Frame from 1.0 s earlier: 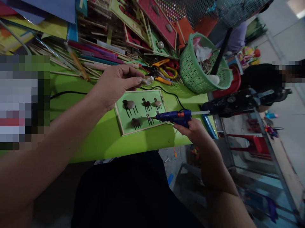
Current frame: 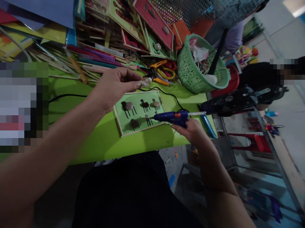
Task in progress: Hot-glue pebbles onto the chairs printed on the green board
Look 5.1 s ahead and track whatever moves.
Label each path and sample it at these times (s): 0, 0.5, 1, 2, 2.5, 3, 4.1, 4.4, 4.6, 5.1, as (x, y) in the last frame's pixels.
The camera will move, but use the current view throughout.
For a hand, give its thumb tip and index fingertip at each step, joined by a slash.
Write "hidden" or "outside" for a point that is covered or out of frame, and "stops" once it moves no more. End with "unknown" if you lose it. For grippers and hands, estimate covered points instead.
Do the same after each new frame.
blue hot glue gun: (175, 117) (188, 113) (191, 114) (194, 117) (195, 116) (196, 115) (209, 102) (199, 95) (233, 84) (194, 87)
pale grey-beige pebble: (144, 83) (153, 101) (155, 115) (148, 121) (151, 121) (149, 121) (130, 126) stops
left hand: (141, 86)/(141, 81) (153, 102)/(155, 95) (157, 116)/(157, 113) (149, 119)/(150, 120) (148, 123)/(155, 119) (149, 131)/(151, 122) (95, 110)/(99, 100) (104, 107)/(107, 98) (134, 103)/(135, 95) (147, 86)/(147, 82)
right hand: (171, 125)/(175, 126) (185, 121)/(181, 123) (190, 122)/(182, 124) (193, 125)/(185, 126) (195, 124)/(186, 126) (196, 124)/(186, 125) (208, 107)/(200, 108) (200, 102)/(193, 102) (232, 95)/(219, 95) (194, 88)/(188, 94)

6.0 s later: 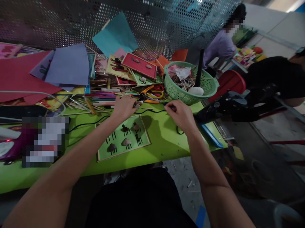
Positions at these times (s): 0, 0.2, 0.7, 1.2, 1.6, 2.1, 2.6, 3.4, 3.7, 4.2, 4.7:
small white pebble: hidden hidden hidden (139, 102) (133, 104) (132, 103) (131, 102) (131, 102) (130, 102) (131, 103) (132, 104)
left hand: (137, 107)/(135, 106) (136, 107)/(136, 105) (129, 104)/(129, 100) (129, 106)/(133, 103) (133, 106)/(134, 109) (133, 104)/(134, 107) (133, 103)/(134, 106) (133, 103)/(135, 103) (133, 103)/(135, 104) (133, 104)/(135, 104) (134, 105)/(136, 106)
right hand: (166, 108)/(166, 108) (155, 105)/(153, 105) (144, 103)/(139, 102) (138, 102)/(139, 100) (132, 104)/(133, 102) (133, 103)/(133, 103) (133, 104)/(134, 106) (135, 103)/(135, 105) (133, 104)/(131, 104) (133, 103)/(134, 106) (134, 103)/(136, 105)

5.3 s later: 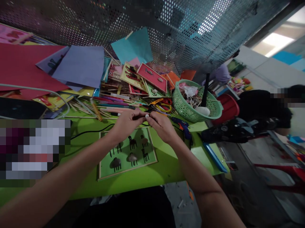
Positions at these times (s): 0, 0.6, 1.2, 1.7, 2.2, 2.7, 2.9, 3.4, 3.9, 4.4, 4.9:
small white pebble: (147, 116) (147, 116) (145, 114) (146, 115) (146, 116) (143, 114) (144, 115) (134, 115) (136, 113) hidden hidden
left hand: (152, 119)/(151, 117) (152, 118)/(151, 118) (149, 116)/(148, 115) (151, 120)/(150, 117) (151, 120)/(149, 119) (147, 115)/(147, 115) (147, 116)/(146, 115) (134, 118)/(135, 115) (126, 113)/(127, 113) (124, 111)/(127, 109) (142, 109)/(140, 111)
right hand: (146, 117)/(153, 124) (149, 117)/(153, 125) (148, 116)/(150, 120) (150, 118)/(151, 121) (153, 114)/(154, 117) (159, 108)/(159, 111) (158, 111)/(160, 108) (149, 118)/(147, 116) (151, 116)/(146, 112) (137, 111)/(137, 112) (140, 111)/(139, 109)

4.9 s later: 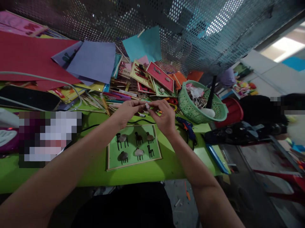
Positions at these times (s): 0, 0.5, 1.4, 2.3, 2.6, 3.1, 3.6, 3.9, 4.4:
left hand: (151, 106)/(148, 108) (153, 108)/(150, 107) (150, 108)/(147, 112) (149, 107)/(147, 111) (146, 109)/(147, 112) (146, 110)/(146, 112) (146, 109)/(146, 112) (148, 108)/(146, 111) (146, 110)/(146, 113)
right hand: (149, 108)/(148, 106) (150, 108)/(151, 111) (149, 110)/(148, 112) (147, 110)/(147, 113) (146, 112)/(145, 114) (147, 112)/(146, 112) (149, 111)/(146, 111) (146, 111)/(147, 114) (147, 112)/(146, 114)

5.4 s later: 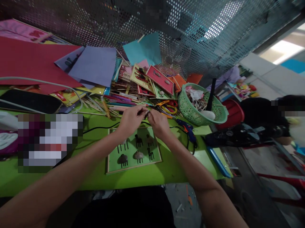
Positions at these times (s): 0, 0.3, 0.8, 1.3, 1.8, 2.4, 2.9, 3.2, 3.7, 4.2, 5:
left hand: (147, 112)/(148, 113) (146, 113)/(147, 114) (147, 110)/(148, 112) (148, 111)/(149, 112) (151, 108)/(148, 107) (152, 108)/(148, 109) (152, 112)/(148, 107) (148, 115)/(150, 110) (151, 113)/(150, 113) (154, 113)/(149, 116) (155, 110)/(147, 112)
right hand: (148, 113)/(145, 114) (149, 115)/(146, 114) (147, 113)/(146, 114) (151, 114)/(149, 119) (156, 109)/(156, 114) (152, 113)/(153, 111) (152, 112)/(152, 110) (149, 113)/(152, 112) (150, 114)/(154, 112) (151, 114)/(156, 112) (151, 111)/(155, 111)

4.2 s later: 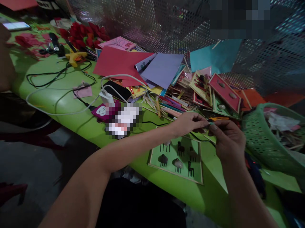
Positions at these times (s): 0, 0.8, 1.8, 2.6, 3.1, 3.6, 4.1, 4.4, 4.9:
blue hot glue gun: (254, 171) (254, 171) (254, 171) (253, 163) (253, 159) (263, 157) outside outside (267, 196)
left hand: (218, 125)/(205, 126) (220, 123)/(204, 122) (209, 127)/(214, 122) (211, 131)/(213, 127) (212, 132)/(211, 127) (211, 131)/(210, 125) (208, 130)/(209, 125) (206, 130)/(207, 124) (205, 131)/(207, 126)
right hand: (208, 125)/(214, 125) (214, 122)/(214, 123) (219, 123)/(216, 125) (264, 135)/(255, 139) (261, 168)/(263, 171) (262, 170)/(272, 166) (283, 190)/(292, 184) outside/(290, 191) (251, 202)/(251, 198)

